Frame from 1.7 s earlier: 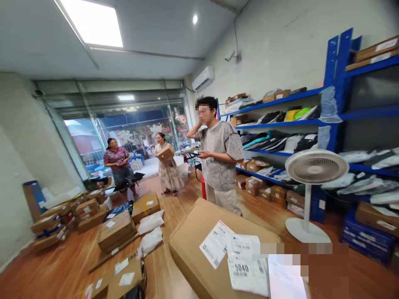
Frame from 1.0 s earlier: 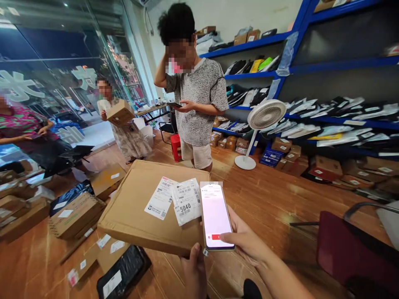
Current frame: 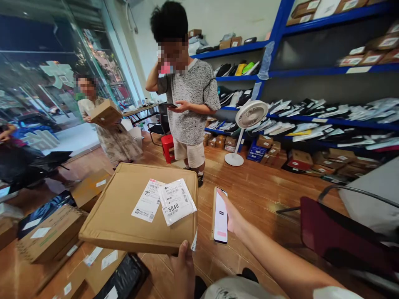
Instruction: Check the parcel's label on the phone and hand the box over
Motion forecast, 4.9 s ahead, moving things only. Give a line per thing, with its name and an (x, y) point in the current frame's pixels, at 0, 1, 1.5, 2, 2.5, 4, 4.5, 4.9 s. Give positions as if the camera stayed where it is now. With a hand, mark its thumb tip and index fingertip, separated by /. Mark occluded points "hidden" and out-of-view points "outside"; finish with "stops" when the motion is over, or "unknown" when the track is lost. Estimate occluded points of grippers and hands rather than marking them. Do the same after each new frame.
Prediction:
flat brown cardboard box: (145, 206) (149, 204) (153, 205) (157, 207) (152, 208) (153, 204) stops
small white mailer labeled 5040: (177, 201) (184, 202) (188, 205) (189, 206) (186, 206) stops
smartphone: (220, 216) (228, 223) (225, 228) (224, 227) (221, 224) (216, 216) stops
left hand: (185, 239)/(178, 234) (189, 241)/(178, 231) (192, 244)/(178, 232) (191, 243)/(180, 232) (190, 242)/(179, 231) (187, 238)/(175, 228) stops
right hand: (217, 190)/(217, 205) (224, 194)/(220, 206) (218, 199)/(219, 209) (220, 200)/(216, 210) (229, 225)/(217, 210) (218, 206)/(216, 204) (220, 201)/(215, 205) (218, 201)/(213, 202)

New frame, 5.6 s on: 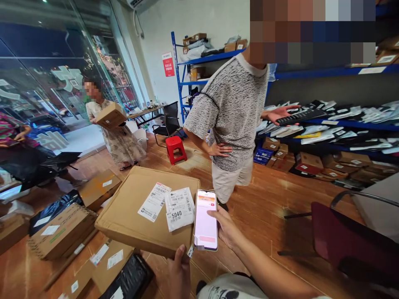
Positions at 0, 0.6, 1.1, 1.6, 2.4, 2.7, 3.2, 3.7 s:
flat brown cardboard box: (154, 208) (145, 210) (142, 174) (136, 158) (121, 137) stops
small white mailer labeled 5040: (183, 208) (178, 210) (168, 184) (157, 165) (147, 142) (147, 139) (148, 137) (145, 137)
smartphone: (206, 219) (196, 208) (181, 164) (167, 154) (143, 133) (143, 130) (143, 129) (139, 126)
right hand: (206, 210)/(205, 205) (194, 192)/(182, 197) (179, 160)/(173, 161) (158, 147)/(159, 156) (139, 130)/(140, 132) (139, 128)/(140, 130) (139, 125)/(140, 128) (136, 121)/(136, 125)

